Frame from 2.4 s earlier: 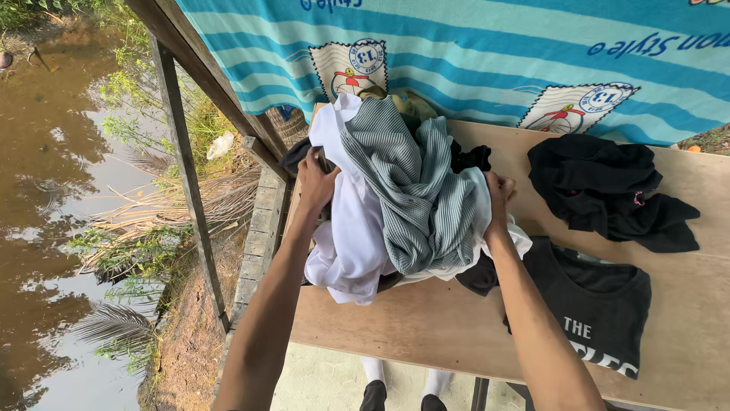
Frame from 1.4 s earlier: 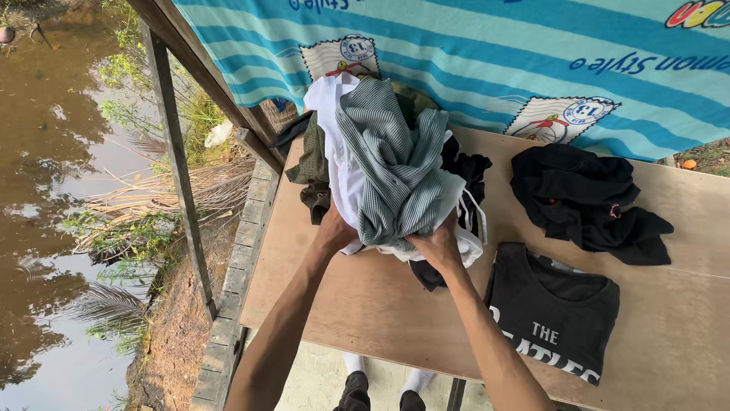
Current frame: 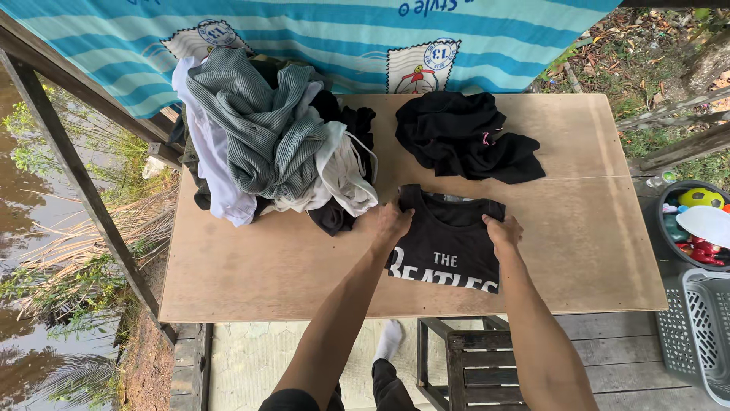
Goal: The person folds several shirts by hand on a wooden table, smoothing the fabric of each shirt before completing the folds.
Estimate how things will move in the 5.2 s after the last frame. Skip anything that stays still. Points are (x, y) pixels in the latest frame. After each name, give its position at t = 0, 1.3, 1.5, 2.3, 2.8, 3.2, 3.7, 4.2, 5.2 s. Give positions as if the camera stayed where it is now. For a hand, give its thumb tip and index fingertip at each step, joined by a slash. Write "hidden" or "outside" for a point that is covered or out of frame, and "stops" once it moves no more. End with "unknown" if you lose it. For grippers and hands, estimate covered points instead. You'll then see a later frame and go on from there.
folded Beatles T-shirt: (447, 242) (270, 275) (237, 285) (227, 282) (238, 293) stops
left hand: (413, 211)/(397, 203) (217, 244)/(212, 241) (189, 255)/(159, 235) (219, 260)/(221, 253) (286, 245)/(285, 263) (337, 231)/(336, 222) (373, 178)/(373, 177) (399, 148)/(397, 147) (451, 139)/(444, 115)
right hand: (484, 217)/(498, 220) (312, 236)/(326, 225) (286, 240)/(313, 220) (284, 246)/(295, 242) (316, 254)/(322, 261) (356, 226)/(359, 223) (412, 192)/(412, 189) (452, 162)/(455, 160) outside/(697, 331)

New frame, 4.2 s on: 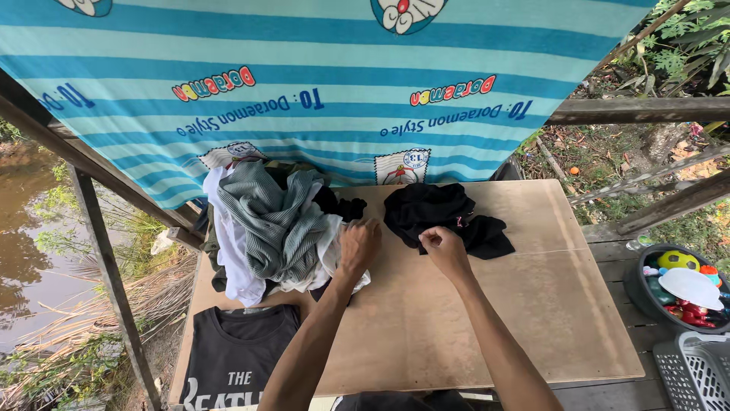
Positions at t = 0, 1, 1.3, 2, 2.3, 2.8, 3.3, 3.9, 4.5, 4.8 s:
black T-shirt: (443, 218) (443, 218) (443, 218) (434, 223) (445, 225) (449, 227) (461, 243) (463, 240) (470, 235) (473, 237)
left hand: (377, 225)/(377, 224) (420, 216)/(413, 197) (441, 206)/(434, 189) (436, 221)/(426, 212) (442, 207)/(433, 207) (457, 218)/(460, 213) (480, 242)/(484, 225) (481, 221)/(473, 217) (438, 232)/(430, 209) (439, 211)/(440, 207)
right hand: (420, 235)/(423, 233) (556, 358)/(537, 366) (581, 287)/(578, 304) (453, 220)/(453, 214) (468, 202)/(469, 195) (485, 232)/(483, 213) (509, 237)/(492, 226) (507, 213)/(506, 208) (540, 203)/(539, 200) (518, 212)/(514, 208)

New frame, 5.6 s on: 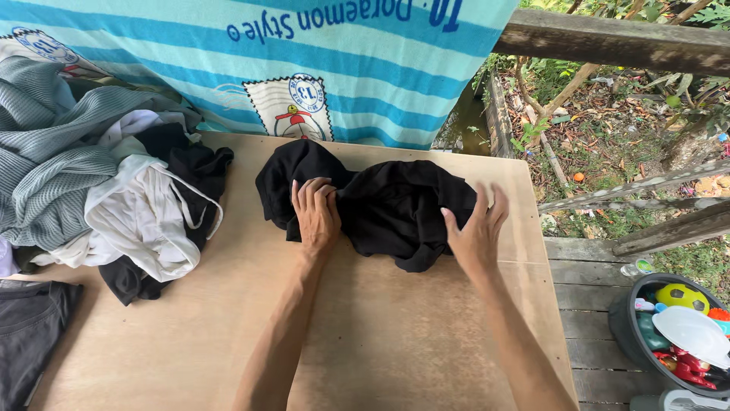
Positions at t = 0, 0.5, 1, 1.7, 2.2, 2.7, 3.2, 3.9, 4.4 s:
black T-shirt: (371, 205) (373, 198) (391, 187) (419, 216) (421, 215) (408, 212) (420, 209) (405, 253) (415, 260)
left hand: (332, 191)/(331, 186) (328, 185)/(328, 181) (329, 168)/(326, 167) (330, 172)/(325, 172) (323, 177)/(311, 172) (308, 176)/(291, 155) (376, 237)/(376, 229) (401, 190)/(410, 183) (341, 224)/(335, 226)
right hand: (445, 216)/(472, 194) (452, 212)/(460, 211) (408, 242)/(417, 216) (472, 254)/(461, 232) (436, 254)/(444, 225) (503, 217)/(497, 193) (423, 269)/(424, 253) (455, 226)/(463, 202) (472, 210)/(466, 204)

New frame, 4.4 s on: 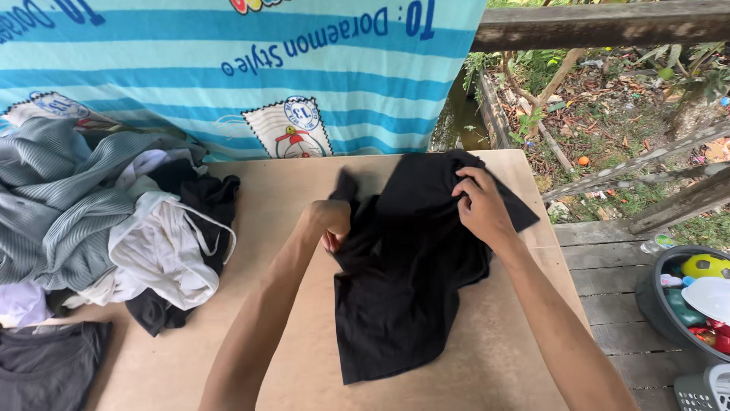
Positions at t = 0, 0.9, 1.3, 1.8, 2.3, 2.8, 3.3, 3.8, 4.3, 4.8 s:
black T-shirt: (416, 257) (409, 268) (409, 270) (422, 219) (430, 225) (429, 245) (423, 231) (426, 236) (426, 237) (410, 217)
left hand: (340, 231)/(335, 235) (416, 203)/(422, 191) (440, 217)/(421, 205) (313, 148)/(307, 147) (364, 219)/(354, 215) (366, 174)/(364, 162) (364, 153)/(357, 151) (321, 163)/(311, 161) (329, 180)/(332, 165) (290, 147)/(283, 146)
right hand: (464, 200)/(458, 196) (444, 231)/(453, 219) (448, 231)/(453, 223) (493, 179)/(494, 159) (450, 248)/(453, 249) (435, 187)/(433, 171) (427, 179)/(426, 172) (418, 177)/(429, 187) (403, 172)/(403, 159) (352, 130)/(347, 110)

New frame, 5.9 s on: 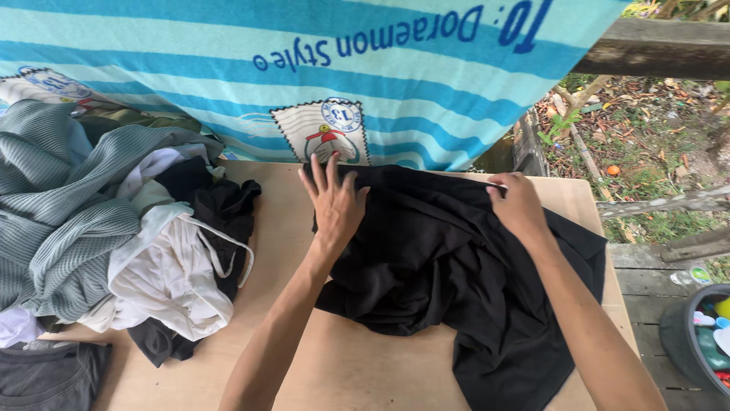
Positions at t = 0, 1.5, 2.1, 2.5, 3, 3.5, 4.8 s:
left hand: (365, 190)/(352, 174) (448, 167)/(447, 165) (393, 177)/(388, 173) (388, 159)/(386, 157) (403, 241)/(395, 221) (384, 208)/(381, 196) (345, 250)/(329, 232)
right hand: (488, 189)/(491, 181) (504, 162)/(520, 143) (512, 182)/(508, 175) (530, 164)/(523, 157) (552, 246)/(581, 243) (592, 198)/(599, 192) (371, 337)/(363, 314)

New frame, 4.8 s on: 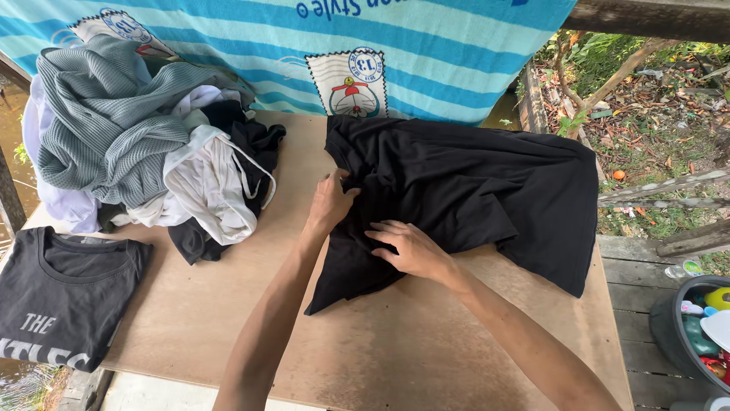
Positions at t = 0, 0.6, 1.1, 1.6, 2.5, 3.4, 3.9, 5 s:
black T-shirt: (445, 200) (441, 196) (442, 214) (445, 218) (446, 206) (437, 197) stops
left hand: (357, 189)/(345, 173) (364, 140)/(370, 136) (391, 124)/(390, 124) (388, 131)/(386, 131) (445, 167)/(441, 158) (445, 163)/(436, 163) (454, 168)/(441, 166) (446, 138)/(450, 137)
right hand: (375, 253)/(369, 234) (510, 155)/(510, 150) (525, 144)/(526, 140) (523, 145)/(528, 150) (578, 160)/(592, 145) (531, 172)/(539, 181) (538, 180)/(546, 130) (527, 146)/(529, 144)

